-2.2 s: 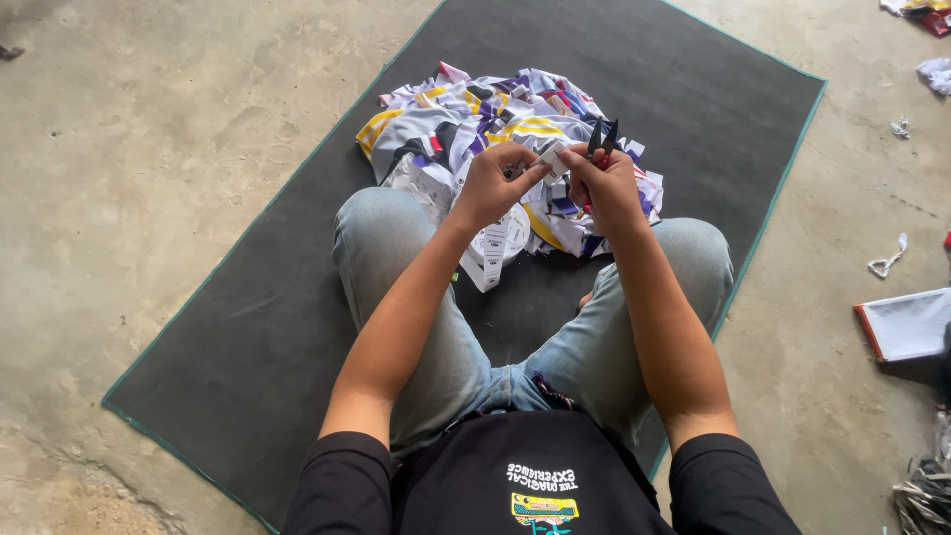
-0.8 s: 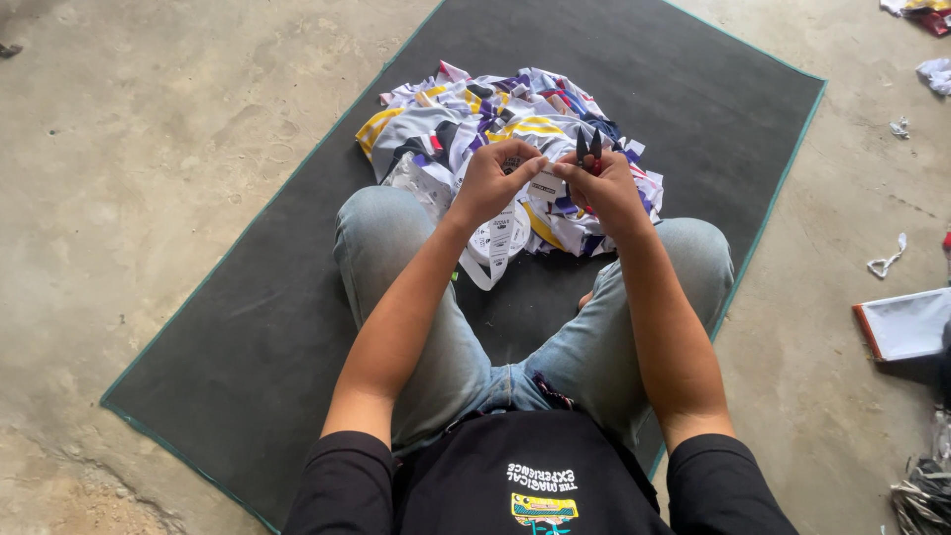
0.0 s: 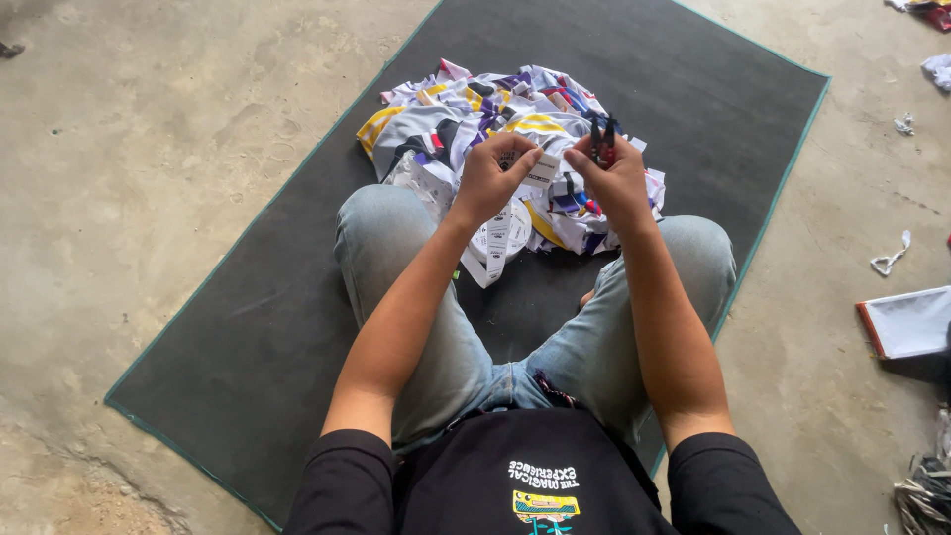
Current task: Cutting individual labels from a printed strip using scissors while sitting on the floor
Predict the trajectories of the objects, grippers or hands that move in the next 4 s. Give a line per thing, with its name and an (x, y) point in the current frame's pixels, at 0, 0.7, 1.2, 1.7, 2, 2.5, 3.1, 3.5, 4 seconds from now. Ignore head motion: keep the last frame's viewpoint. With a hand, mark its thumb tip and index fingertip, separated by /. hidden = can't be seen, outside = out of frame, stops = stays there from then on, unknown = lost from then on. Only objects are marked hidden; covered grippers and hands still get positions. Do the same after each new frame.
red and black thread snips: (602, 143) (593, 146) (590, 149) (593, 145) (567, 141) (563, 165) (561, 170) (533, 84) (525, 124)
long white printed label strip: (495, 248) (491, 256) (499, 247) (484, 235) (488, 218) (420, 165) (419, 198) (423, 207) (504, 82)
small white printed label: (544, 168) (561, 161) (550, 164) (547, 160) (536, 154) (537, 177) (524, 179) (495, 185) (495, 185)
left hand: (538, 148)/(541, 147) (562, 170)/(565, 160) (543, 148)/(540, 141) (506, 130)/(511, 125) (492, 91)/(505, 81) (408, 33)/(399, 30) (433, 77)/(414, 84) (479, 63)/(468, 64) (511, 90)/(498, 78)
right hand: (567, 152)/(573, 149) (565, 157)/(563, 163) (561, 162)/(558, 167) (565, 159)/(564, 159) (545, 153)/(548, 158) (555, 177)/(557, 182) (548, 178)/(550, 183) (500, 101)/(498, 95) (494, 134)/(503, 138)

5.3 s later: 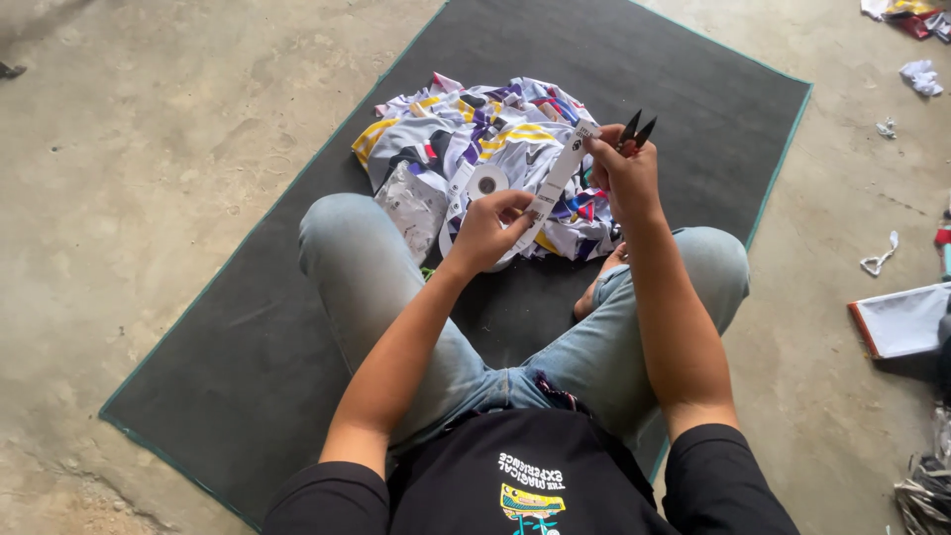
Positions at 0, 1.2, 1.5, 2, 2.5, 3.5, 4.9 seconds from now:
red and black thread snips: (635, 137) (591, 181) (589, 170) (589, 175) (555, 199) (563, 196) (588, 187)
long white printed label strip: (550, 190) (533, 229) (521, 211) (524, 217) (507, 246) (523, 221) (536, 236)
left hand: (539, 216)/(541, 200) (531, 234)/(530, 227) (509, 228)/(512, 219) (518, 235)/(517, 227) (511, 224)/(510, 214) (522, 239)/(518, 209) (530, 255)/(527, 209)
right hand: (588, 138)/(587, 135) (559, 193)/(563, 190) (552, 172)/(559, 169) (553, 175)/(558, 172) (520, 206)/(522, 194) (529, 206)/(532, 200) (552, 199)/(552, 182)

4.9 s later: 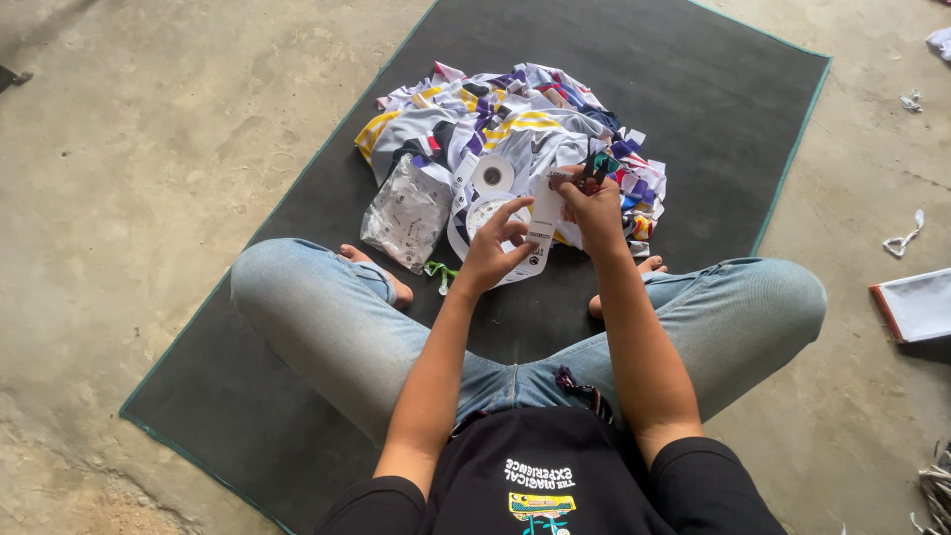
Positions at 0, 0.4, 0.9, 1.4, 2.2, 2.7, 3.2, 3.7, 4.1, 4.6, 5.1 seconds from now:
red and black thread snips: (594, 174) (593, 174) (581, 168) (580, 157) (566, 134) (557, 151) (556, 155) (547, 168) stops
long white printed label strip: (542, 226) (544, 234) (525, 233) (528, 214) (515, 182) (522, 189) (514, 194) (521, 203) stops
left hand: (536, 246)/(532, 199) (542, 257)/(555, 240) (531, 243)/(537, 212) (534, 210)/(543, 164) (516, 165)/(526, 103) (524, 178)/(532, 116) (516, 175)/(520, 116) (528, 184)/(528, 121) stops
right hand: (557, 187)/(557, 170) (558, 189)/(556, 174) (565, 183)/(570, 174) (580, 170)/(577, 150) (558, 147)/(570, 150) (548, 159)/(563, 165) (551, 159)/(561, 163) (547, 169)/(551, 170) (546, 171)/(545, 174) stops

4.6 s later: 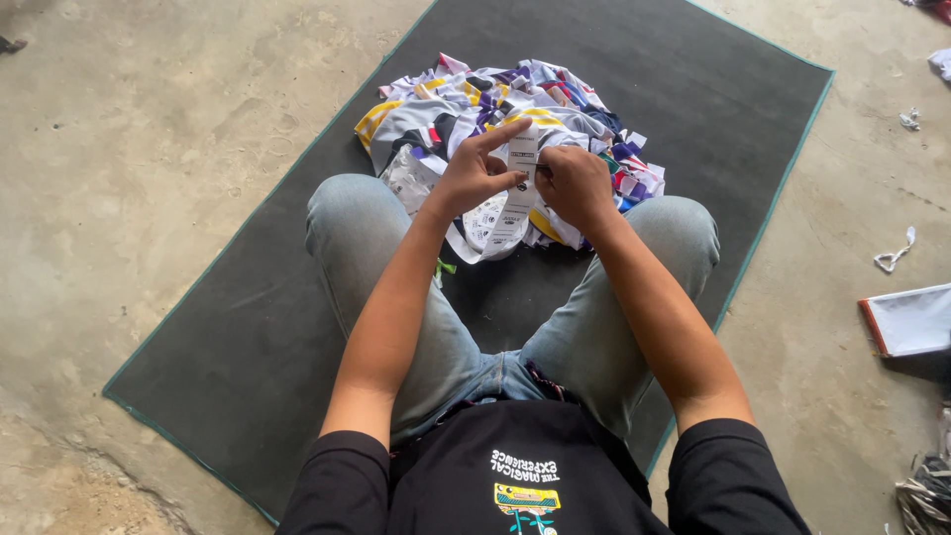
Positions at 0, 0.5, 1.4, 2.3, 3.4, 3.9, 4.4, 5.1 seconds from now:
red and black thread snips: (542, 169) (541, 170) (542, 171) (540, 172) (552, 161) (563, 144) (600, 127) (603, 127)
small white printed label: hidden hidden hidden hidden hidden (525, 139) (559, 126) (561, 125)
left hand: (526, 178)/(528, 113) (526, 178)/(527, 115) (523, 181)/(528, 116) (526, 181)/(528, 115) (524, 177)/(521, 109) (528, 180)/(535, 124) (536, 178)/(517, 103) (536, 176)/(539, 161)
right hand: (544, 169)/(541, 172) (544, 169)/(541, 172) (542, 169)/(542, 173) (540, 168)/(542, 175) (541, 164)/(555, 166) (531, 159)/(541, 153) (567, 134)/(571, 130) (570, 134)/(568, 123)

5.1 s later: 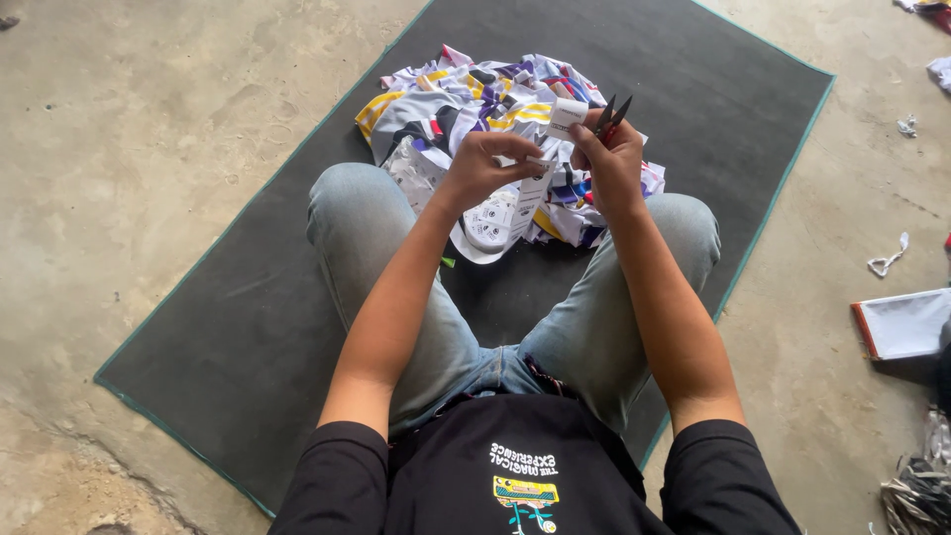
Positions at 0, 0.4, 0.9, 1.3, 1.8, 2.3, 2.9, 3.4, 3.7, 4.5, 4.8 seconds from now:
red and black thread snips: (611, 122) (565, 143) (562, 146) (566, 137) (581, 139) (590, 138) (602, 134) (613, 128) (607, 130) (585, 139) (585, 139)
long white printed label strip: (526, 205) (532, 198) (518, 197) (500, 202) (499, 204) (490, 181) (489, 187) (504, 203) (503, 204) stops
small white printed label: (568, 119) (529, 129) (524, 113) (538, 125) (538, 128) (550, 151) (551, 151) (553, 147) (550, 144) (542, 133) (541, 131)
left hand: (543, 169)/(546, 153) (539, 164)/(541, 152) (525, 145)/(525, 135) (533, 150)/(532, 142) (535, 160)/(530, 156) (491, 114)/(494, 110) (488, 121)/(480, 110) (534, 145)/(536, 134) (538, 154)/(537, 151) (530, 144)/(528, 141) (530, 144)/(528, 140)
right hand: (577, 127)/(575, 116) (543, 164)/(543, 155) (538, 163)/(539, 158) (544, 150)/(554, 111) (546, 152)/(565, 99) (554, 149)/(554, 133) (560, 143)/(565, 130) (567, 142)/(572, 125) (562, 142)/(568, 127) (546, 157)/(556, 119) (546, 159)/(555, 118)

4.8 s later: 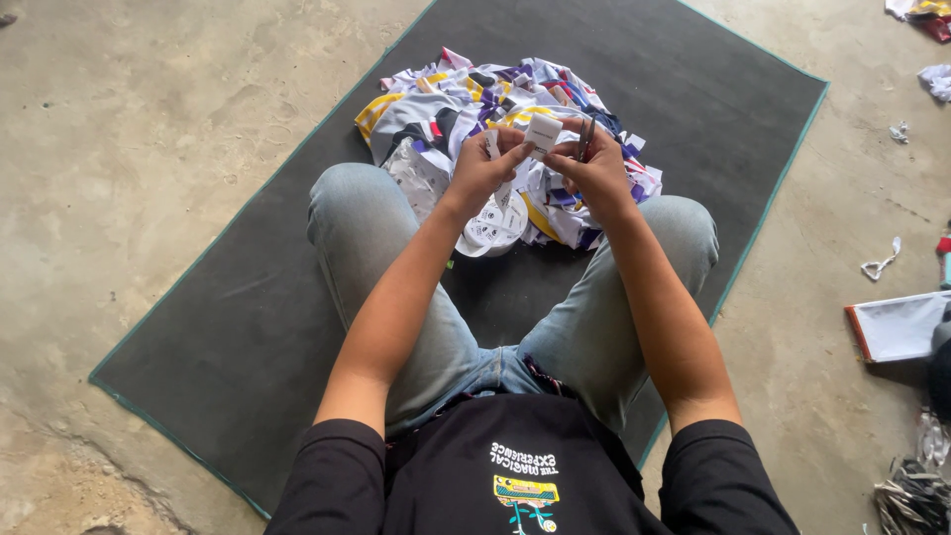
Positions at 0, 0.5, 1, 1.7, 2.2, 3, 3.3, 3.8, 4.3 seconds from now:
red and black thread snips: (585, 141) (586, 141) (605, 135) (602, 135) (578, 147) (581, 146) (583, 144) (583, 143) (573, 149)
long white printed label strip: (501, 211) (501, 210) (503, 212) (502, 212) (497, 213) (497, 214) (498, 214) (496, 213) (482, 230)
small white printed label: (542, 132) (544, 133) (552, 150) (552, 151) (538, 172) (538, 180) (538, 178) (534, 174) (534, 157)
right hand: (547, 160)/(556, 120) (545, 157)/(555, 120) (562, 143)/(572, 120) (561, 145)/(570, 122) (540, 167)/(546, 142) (545, 160)/(548, 154) (548, 159)/(549, 153) (548, 151)/(551, 144) (540, 159)/(538, 141)

